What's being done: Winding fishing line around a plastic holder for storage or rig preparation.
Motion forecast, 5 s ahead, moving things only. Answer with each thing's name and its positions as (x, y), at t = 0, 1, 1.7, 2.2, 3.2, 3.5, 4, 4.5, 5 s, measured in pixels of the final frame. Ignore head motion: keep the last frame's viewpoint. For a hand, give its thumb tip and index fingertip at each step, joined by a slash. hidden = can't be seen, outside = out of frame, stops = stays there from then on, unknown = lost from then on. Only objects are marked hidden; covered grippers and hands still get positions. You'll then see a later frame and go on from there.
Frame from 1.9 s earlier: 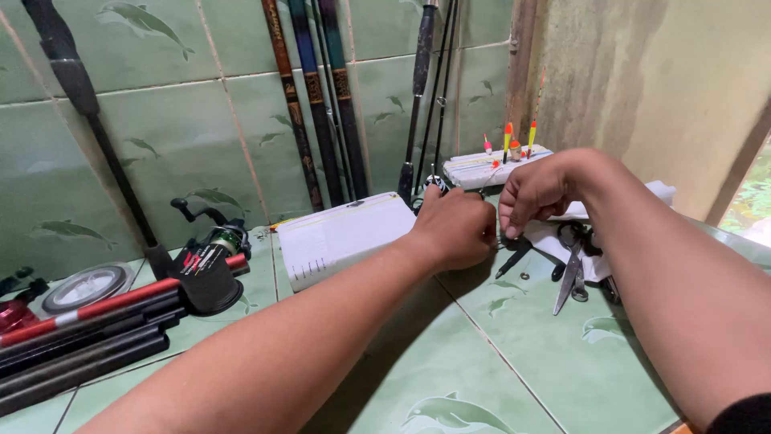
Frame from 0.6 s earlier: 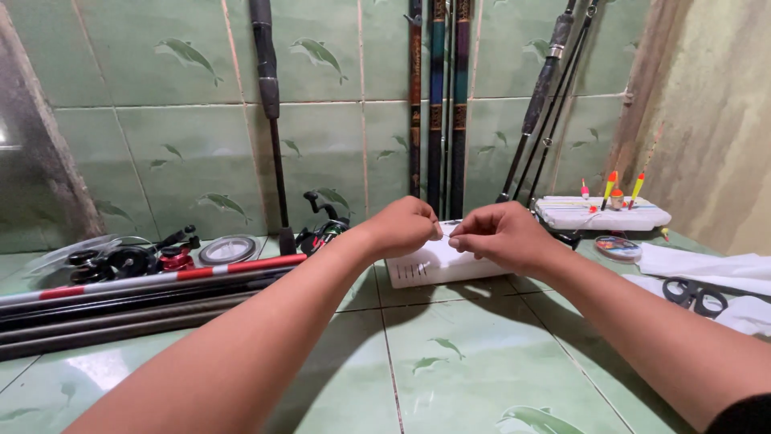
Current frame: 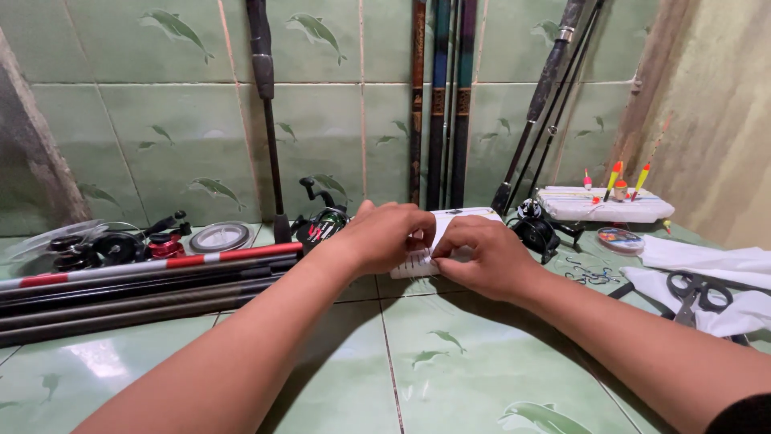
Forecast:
left hand: (421, 246)/(421, 246) (427, 247)/(430, 246) (427, 245)/(428, 244) (422, 245)/(425, 250) (413, 244)/(430, 249) (412, 244)/(430, 253) (406, 240)/(427, 252) stops

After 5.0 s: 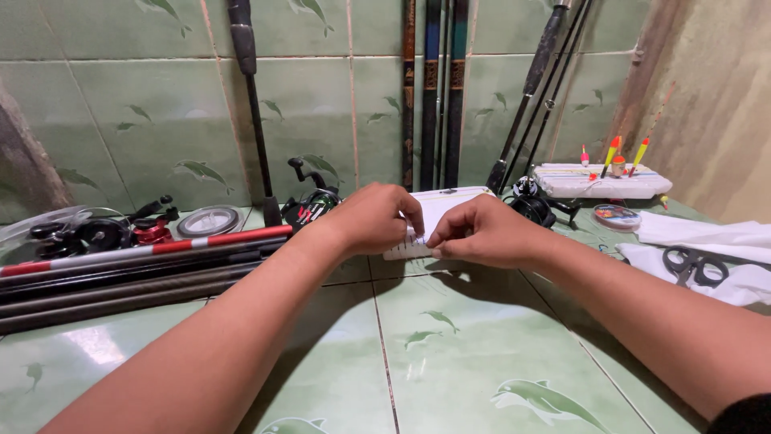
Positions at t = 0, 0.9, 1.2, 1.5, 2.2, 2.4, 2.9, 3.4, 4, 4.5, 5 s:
small fishing hook with line: hidden hidden hidden hidden hidden hidden hidden (594, 235) (595, 212) (598, 202) (576, 192)
left hand: (394, 222)/(417, 240) (547, 216)/(545, 221) (561, 241)/(557, 249) (557, 243)/(551, 245) (543, 226)/(535, 222) (543, 224)/(532, 220) (555, 242)/(549, 247) (553, 246)/(544, 252) (548, 248)/(533, 258) (554, 226)/(543, 230) (566, 197)/(561, 202)
right hand: (438, 255)/(437, 254) (597, 225)/(610, 219) (600, 236)/(603, 229) (598, 236)/(600, 229) (611, 238)/(610, 232) (612, 238)/(612, 231) (603, 241)/(609, 234) (601, 233)/(610, 228) (599, 211)/(617, 207) (606, 201)/(627, 197) (583, 196)/(606, 191)

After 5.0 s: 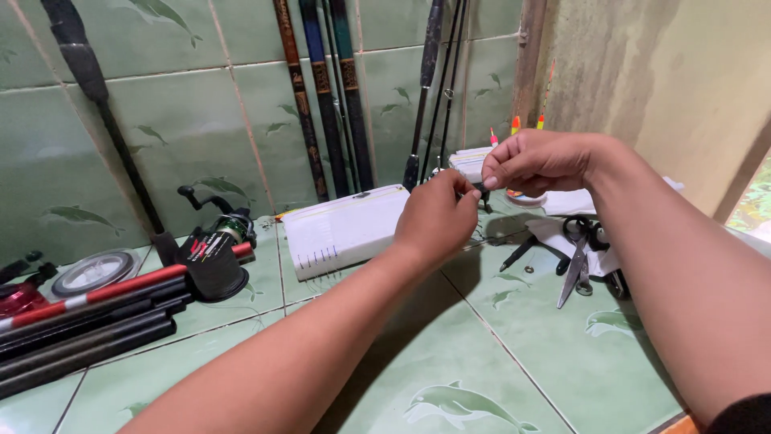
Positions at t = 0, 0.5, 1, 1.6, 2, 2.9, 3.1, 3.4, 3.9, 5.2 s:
small fishing hook with line: (481, 188) (404, 174) (314, 209) (319, 232) (313, 230) (309, 220) (310, 222) (312, 213) (338, 211) (349, 249)
left hand: (470, 195)/(468, 199) (395, 184)/(398, 187) (305, 226)/(304, 224) (289, 217)/(295, 217) (307, 227)/(307, 227) (292, 220)/(301, 226) (295, 218)/(306, 226) (301, 214)/(307, 217) (328, 212)/(327, 208) (340, 234)/(339, 235)
right hand: (488, 191)/(508, 183) (413, 168)/(413, 162) (325, 206)/(325, 205) (325, 227)/(319, 234) (323, 227)/(318, 239) (313, 244)/(318, 230) (318, 233)/(319, 232) (329, 213)/(317, 215) (354, 215)/(345, 217) (359, 261)/(358, 257)

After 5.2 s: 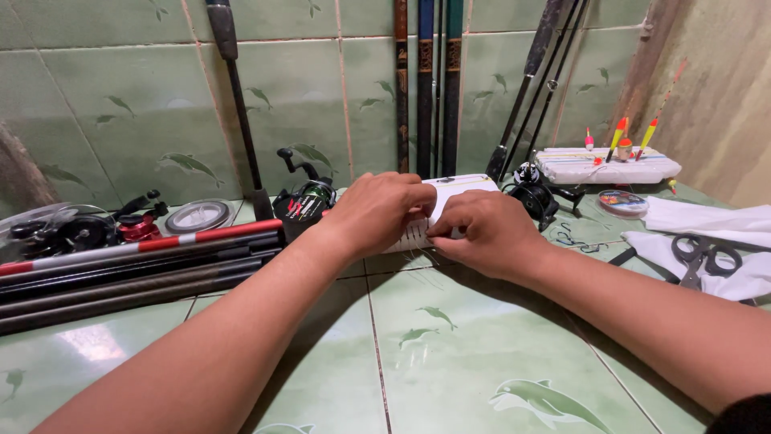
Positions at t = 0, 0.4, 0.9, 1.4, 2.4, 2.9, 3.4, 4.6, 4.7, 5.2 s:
left hand: (420, 213)/(419, 214) (419, 214)/(420, 214) (417, 213)/(418, 218) (412, 220)/(411, 218) (402, 219)/(417, 228) (399, 221)/(420, 231) (396, 225)/(422, 230) (399, 220)/(415, 228) (402, 220)/(414, 226) (517, 189)/(517, 193)
right hand: (438, 241)/(437, 237) (436, 238)/(441, 236) (435, 246)/(442, 248) (442, 248)/(436, 247) (440, 249)/(436, 250) (439, 252)/(437, 252) (441, 253)/(436, 254) (457, 259)/(458, 258) (478, 240)/(478, 243) (597, 186)/(594, 195)

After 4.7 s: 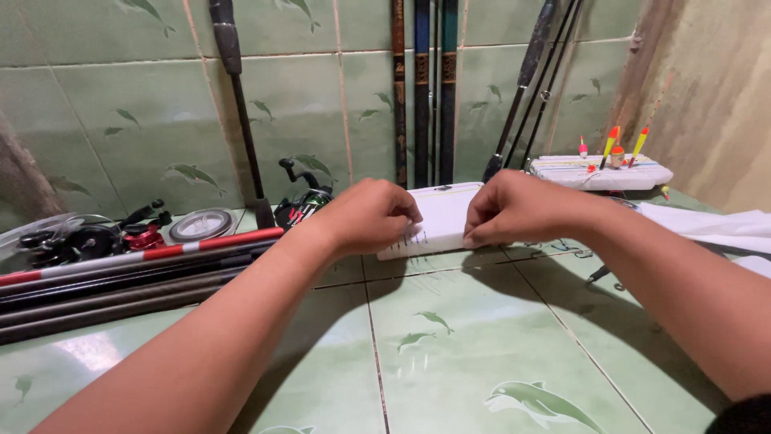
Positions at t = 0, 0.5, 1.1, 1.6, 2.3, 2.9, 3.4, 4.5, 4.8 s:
small fishing hook with line: hidden hidden hidden hidden hidden (567, 217) (560, 197) (428, 206) (432, 206)
left hand: (402, 223)/(414, 229) (513, 192)/(513, 197) (555, 229)/(544, 239) (557, 232)/(542, 249) (558, 238)/(546, 252) (556, 218)/(552, 213) (544, 204)/(539, 194) (416, 209)/(411, 206) (419, 209)/(414, 206)
right hand: (476, 242)/(476, 245) (591, 190)/(588, 199) (599, 234)/(595, 227) (572, 226)/(582, 224) (577, 227)/(590, 224) (576, 220)/(601, 213) (568, 205)/(588, 205) (472, 219)/(471, 220) (472, 208)/(470, 213)

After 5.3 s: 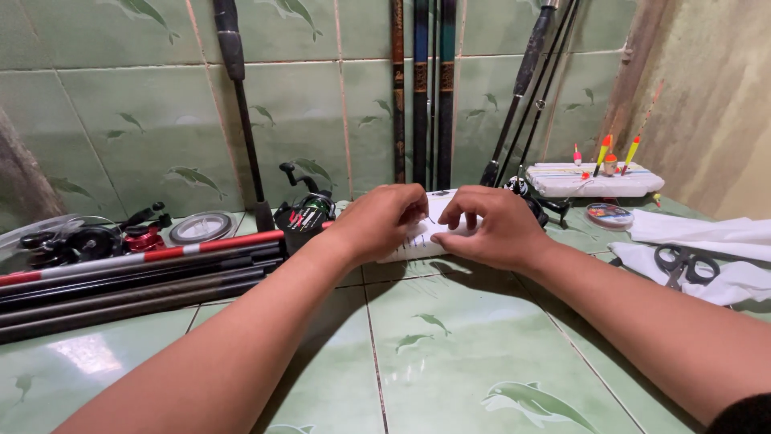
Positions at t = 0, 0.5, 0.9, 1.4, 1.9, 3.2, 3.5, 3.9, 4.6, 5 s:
small fishing hook with line: (430, 219) (434, 236) stops
left hand: (419, 226)/(417, 217) (421, 226)/(425, 225) (423, 227)/(424, 228) (422, 228)/(423, 228) (421, 227)/(422, 229) stops
right hand: (442, 236)/(447, 226) (442, 244)/(445, 245) (442, 249)/(446, 249) (443, 252)/(445, 253) (444, 254)/(443, 255) (439, 255)/(443, 257) (442, 255)/(442, 258) (443, 257)/(440, 258) (444, 251)/(440, 254) (449, 253)/(446, 257)

